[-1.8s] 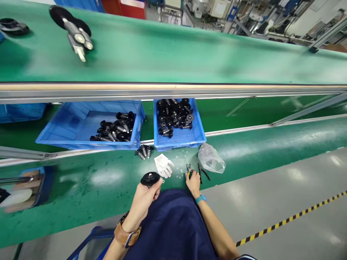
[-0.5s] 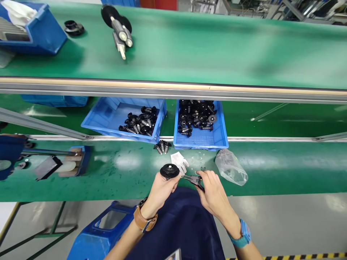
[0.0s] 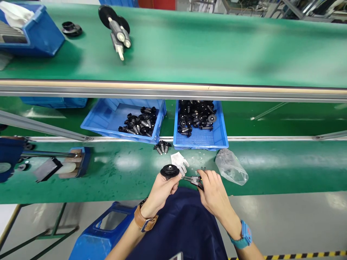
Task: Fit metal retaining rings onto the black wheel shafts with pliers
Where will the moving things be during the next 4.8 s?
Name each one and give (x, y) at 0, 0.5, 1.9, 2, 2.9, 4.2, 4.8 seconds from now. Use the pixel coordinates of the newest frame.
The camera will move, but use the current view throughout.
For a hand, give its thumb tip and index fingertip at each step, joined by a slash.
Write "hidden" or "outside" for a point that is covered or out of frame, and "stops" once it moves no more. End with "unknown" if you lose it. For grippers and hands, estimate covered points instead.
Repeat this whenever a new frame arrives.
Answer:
black wheel shaft: (170, 172) (170, 179) (178, 183) (178, 183) (177, 182) stops
black-handled pliers: (196, 181) (204, 183) (198, 190) (198, 191) (196, 191) (195, 189) (195, 188)
left hand: (184, 173)/(174, 184) (183, 180)/(180, 179) (177, 183)/(186, 176) (177, 183)/(186, 177) (173, 183)/(184, 177) (172, 185)/(182, 177) (173, 184)/(181, 179)
right hand: (201, 184)/(197, 171) (209, 184)/(204, 177) (208, 190)/(204, 188) (209, 190)/(204, 189) (210, 192)/(205, 193) stops

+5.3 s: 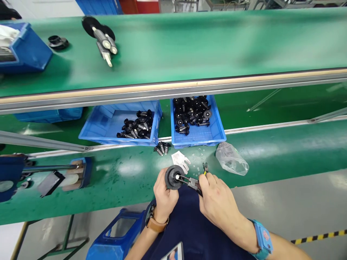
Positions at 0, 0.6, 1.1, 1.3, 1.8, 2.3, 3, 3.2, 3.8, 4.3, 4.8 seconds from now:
black wheel shaft: (175, 177) (177, 186) (178, 186) (178, 187) (176, 184) (174, 179) (175, 180) (175, 180) (173, 178) (175, 181) (177, 179)
black-handled pliers: (194, 184) (193, 187) (193, 187) (194, 188) (193, 189) (190, 189) (193, 186) (194, 186) (220, 173) (218, 171) (214, 174)
left hand: (172, 179)/(177, 172) (178, 189)/(184, 187) (179, 187)/(183, 188) (180, 189)/(183, 189) (179, 184)/(183, 181) (177, 179)/(180, 176) (180, 181)/(184, 177) (181, 181)/(184, 177) (182, 179)/(178, 173) (187, 182)/(184, 182) (179, 179)/(184, 174)
right hand: (205, 191)/(201, 188) (210, 182)/(206, 184) (210, 183)/(206, 185) (211, 182)/(206, 183) (210, 181)/(204, 183) (207, 189)/(202, 189) (209, 187)/(203, 187) (207, 188)/(202, 188) (215, 174)/(220, 175) (213, 174)/(217, 174) (202, 185)/(200, 179)

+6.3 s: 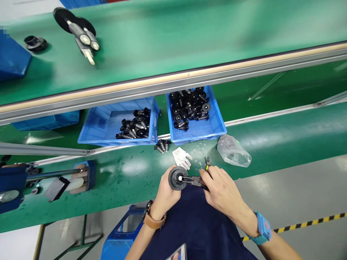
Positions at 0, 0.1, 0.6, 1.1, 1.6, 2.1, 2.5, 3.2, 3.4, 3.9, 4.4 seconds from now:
black-handled pliers: (198, 181) (198, 181) (196, 182) (218, 162) stops
yellow-handled pliers: (207, 163) (207, 163) (207, 163) (207, 163) (207, 167) (203, 172) (193, 183) (196, 184) (196, 184) (196, 182) (195, 181)
left hand: (180, 178)/(185, 176) (180, 178)/(185, 176) (179, 178)/(182, 174) (176, 175)/(179, 170) (181, 175)/(184, 172) (177, 175)/(180, 169) (176, 176)/(181, 174) (175, 177)/(181, 175) (176, 177)/(182, 174) stops
right hand: (209, 181)/(200, 175) (210, 182)/(200, 174) (206, 185)/(198, 177) (216, 163)/(221, 161) (206, 173)/(211, 169) (205, 180)/(203, 168) (201, 187)/(198, 177) (208, 186)/(200, 173) (208, 185)/(201, 176) (205, 183)/(203, 181) (205, 184)/(200, 171)

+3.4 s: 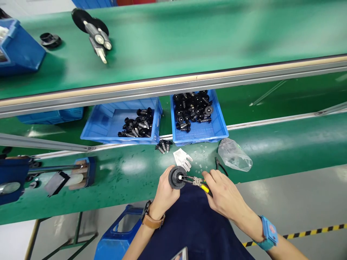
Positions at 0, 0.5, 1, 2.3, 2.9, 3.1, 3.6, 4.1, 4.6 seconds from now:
black wheel shaft: (177, 178) (177, 177) (176, 175) (178, 176) (178, 176) (176, 175) (162, 168) (180, 172) (178, 172)
yellow-handled pliers: (201, 183) (200, 183) (199, 181) (200, 183) (199, 184) (197, 181) (210, 167) (207, 164) (207, 164)
left hand: (177, 177)/(184, 174) (179, 176)/(183, 172) (178, 176)/(183, 172) (179, 177)/(185, 174) (179, 177)/(184, 175) (179, 175)/(183, 171) (172, 168)/(171, 169) (190, 176)/(189, 165) (188, 177)/(187, 164)
right hand: (209, 187)/(202, 178) (207, 184)/(204, 182) (206, 185)/(202, 172) (207, 188)/(204, 174) (207, 187)/(205, 184) (202, 186)/(200, 177) (207, 165)/(214, 164) (190, 171)/(180, 155) (190, 171)/(180, 156)

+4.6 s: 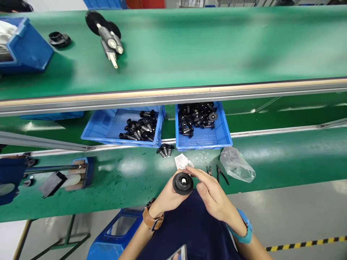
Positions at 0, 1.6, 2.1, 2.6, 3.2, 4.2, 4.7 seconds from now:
black wheel shaft: (183, 183) (182, 183) (132, 134) (188, 158) (186, 167) (190, 131) (193, 135)
left hand: (193, 189)/(193, 175) (183, 188)/(180, 166) (142, 129)/(138, 132) (183, 163)/(187, 159) (180, 172)/(185, 168) (196, 132)/(194, 129) (197, 140)/(196, 137)
right hand: (197, 186)/(187, 167) (191, 175)/(187, 164) (196, 171)/(191, 170) (211, 156)/(200, 142) (207, 168)/(190, 161) (208, 174)/(200, 174) (211, 172)/(203, 172)

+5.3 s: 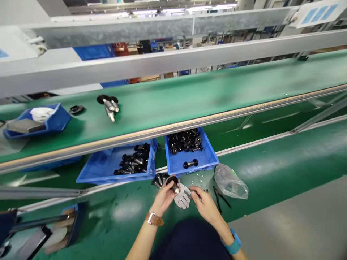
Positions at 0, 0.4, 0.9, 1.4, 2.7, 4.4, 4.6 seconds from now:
black wheel shaft: (173, 184) (188, 214) (197, 221) (193, 225) (188, 208) (173, 221) (173, 224)
left hand: (174, 180)/(175, 176) (184, 224)/(187, 193) (188, 235)/(183, 218) (184, 232)/(187, 229) (188, 215)/(190, 209) (183, 221)/(180, 224) (184, 224)/(180, 226)
right hand: (191, 191)/(188, 189) (181, 224)/(180, 203) (196, 230)/(193, 208) (213, 216)/(197, 204) (196, 220)/(187, 193) (220, 202)/(223, 198) (216, 206)/(218, 203)

